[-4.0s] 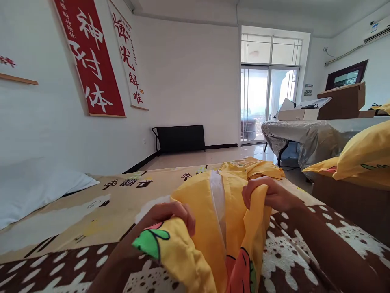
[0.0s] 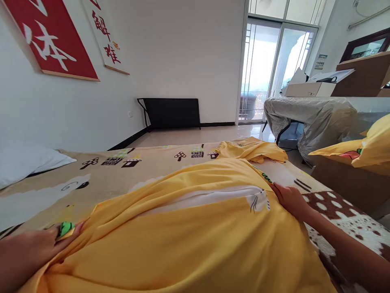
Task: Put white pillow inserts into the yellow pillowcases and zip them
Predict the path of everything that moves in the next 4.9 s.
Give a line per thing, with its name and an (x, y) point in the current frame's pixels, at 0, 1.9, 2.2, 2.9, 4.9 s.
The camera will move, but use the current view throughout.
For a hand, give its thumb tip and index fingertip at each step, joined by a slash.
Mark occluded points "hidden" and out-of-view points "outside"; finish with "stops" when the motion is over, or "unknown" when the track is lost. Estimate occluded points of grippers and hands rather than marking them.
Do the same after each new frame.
yellow cartoon pillowcase: (183, 228) (203, 227) (200, 225) (199, 201) (185, 224)
white pillow insert: (195, 199) (187, 212) (184, 211) (192, 210) (161, 237)
right hand: (271, 189)/(272, 191) (236, 205)/(227, 199) (214, 217)/(211, 215) (235, 186)/(227, 184) (245, 179)/(236, 170)

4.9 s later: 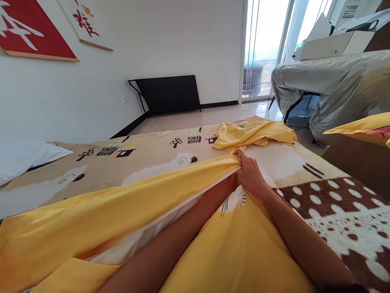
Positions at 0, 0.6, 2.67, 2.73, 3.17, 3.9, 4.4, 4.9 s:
white pillow insert: (143, 238) (146, 238) hidden hidden (140, 244) (136, 247) stops
right hand: (242, 170)/(231, 159) (244, 171)/(230, 156) (243, 168)/(232, 161) (243, 168)/(233, 162) (247, 168)/(238, 161) (241, 172)/(235, 167) (242, 171)/(229, 165) (238, 171)/(230, 165)

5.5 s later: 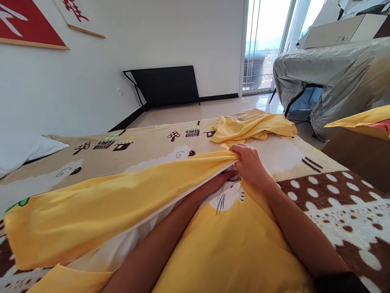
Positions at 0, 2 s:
left hand: (236, 170)/(235, 170) (231, 163)/(236, 161)

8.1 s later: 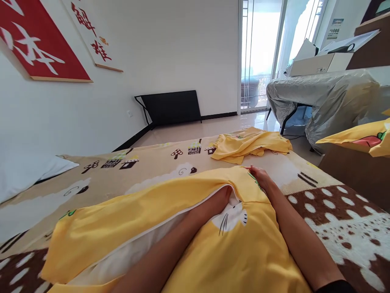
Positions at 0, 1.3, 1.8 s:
yellow cartoon pillowcase: (177, 228) (187, 226) (188, 241)
white pillow insert: (137, 248) (149, 238) (169, 259)
left hand: (233, 188)/(238, 189) (243, 220)/(245, 206) (204, 245)/(223, 226)

